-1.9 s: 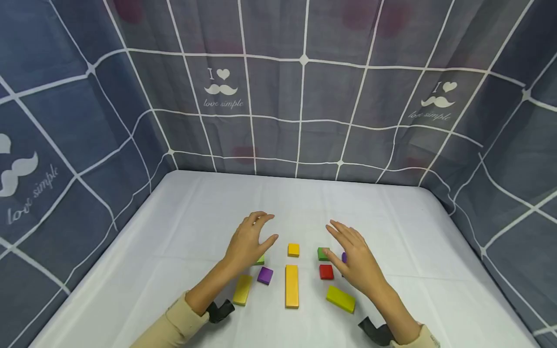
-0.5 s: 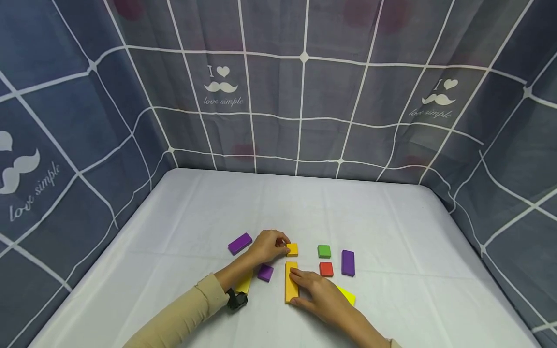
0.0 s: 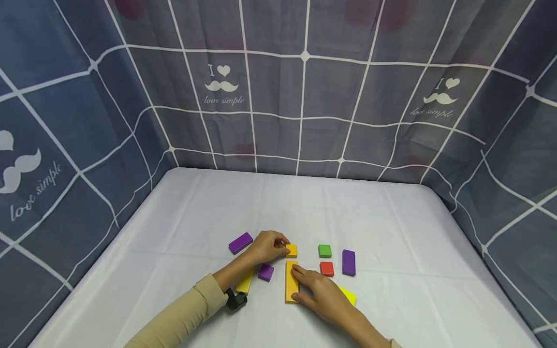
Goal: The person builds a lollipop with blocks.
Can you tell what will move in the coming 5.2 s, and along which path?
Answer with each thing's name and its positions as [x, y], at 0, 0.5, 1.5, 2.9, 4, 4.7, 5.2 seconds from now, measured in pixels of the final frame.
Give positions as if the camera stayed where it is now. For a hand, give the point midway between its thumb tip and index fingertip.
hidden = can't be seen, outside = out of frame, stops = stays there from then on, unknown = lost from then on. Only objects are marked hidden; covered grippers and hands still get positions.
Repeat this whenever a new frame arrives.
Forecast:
purple rectangular block: [241, 243] [241, 243] [241, 243] [241, 243] [243, 239] [282, 242] [287, 244]
left hand: [287, 251] [287, 257] [287, 259] [283, 250] [237, 245] [276, 246] [281, 248]

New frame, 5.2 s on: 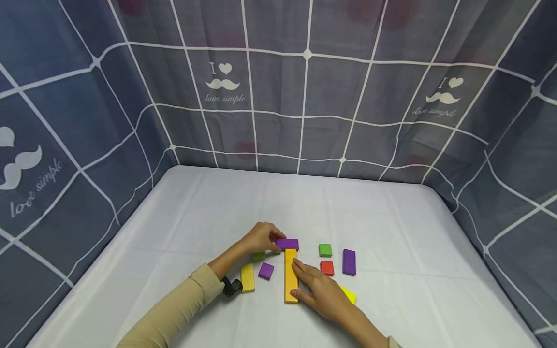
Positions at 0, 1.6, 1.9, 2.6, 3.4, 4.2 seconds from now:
small purple square block: [266, 271] [266, 271] [266, 271] [267, 270] [280, 233] [291, 234]
left hand: [281, 247] [281, 245] [271, 264] [267, 273] [280, 236] [287, 239]

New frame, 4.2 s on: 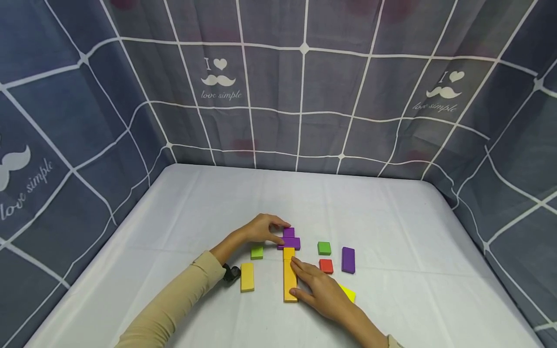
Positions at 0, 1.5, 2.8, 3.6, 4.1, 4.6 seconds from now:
small lime green square block: [257, 252] [257, 251] [275, 229] [283, 231] stops
left hand: [285, 237] [258, 250] [271, 230] [278, 233] [277, 232] [254, 247]

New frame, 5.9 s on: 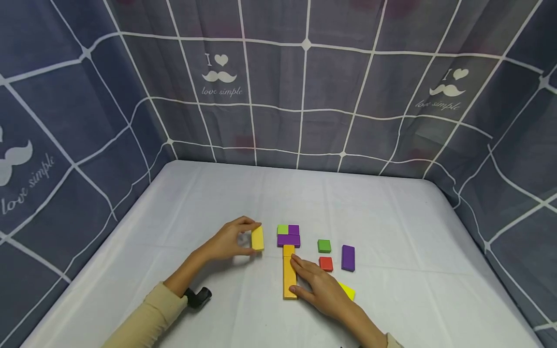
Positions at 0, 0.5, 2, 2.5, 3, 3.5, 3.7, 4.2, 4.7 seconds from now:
pale yellow rectangular block: [258, 238] [270, 224] hidden hidden [272, 225] stops
small green square block: [324, 246] [324, 246] [324, 246] [324, 246] [324, 246] [324, 246] [324, 246] [323, 246] [316, 221]
left hand: [256, 241] [268, 225] unknown

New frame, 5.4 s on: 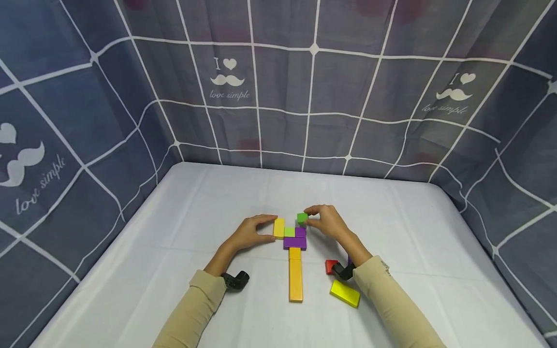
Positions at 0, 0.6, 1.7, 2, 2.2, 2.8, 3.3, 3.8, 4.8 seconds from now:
small green square block: [302, 218] [303, 222] [290, 223] stops
right hand: [303, 219] [304, 224] [292, 226] [291, 226] [291, 226] [292, 226] [292, 226] [294, 224] [332, 265]

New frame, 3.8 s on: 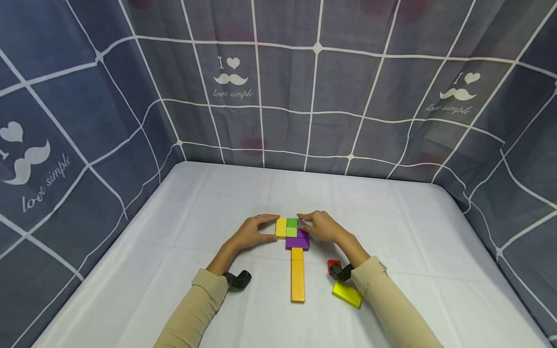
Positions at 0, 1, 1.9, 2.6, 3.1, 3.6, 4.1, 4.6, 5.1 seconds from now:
small red square block: [333, 265] [333, 265] [335, 255] [316, 219] [305, 221] stops
right hand: [297, 223] [334, 265] [336, 258] [316, 220] [305, 222] [304, 224] [303, 225] [308, 225] [328, 261]

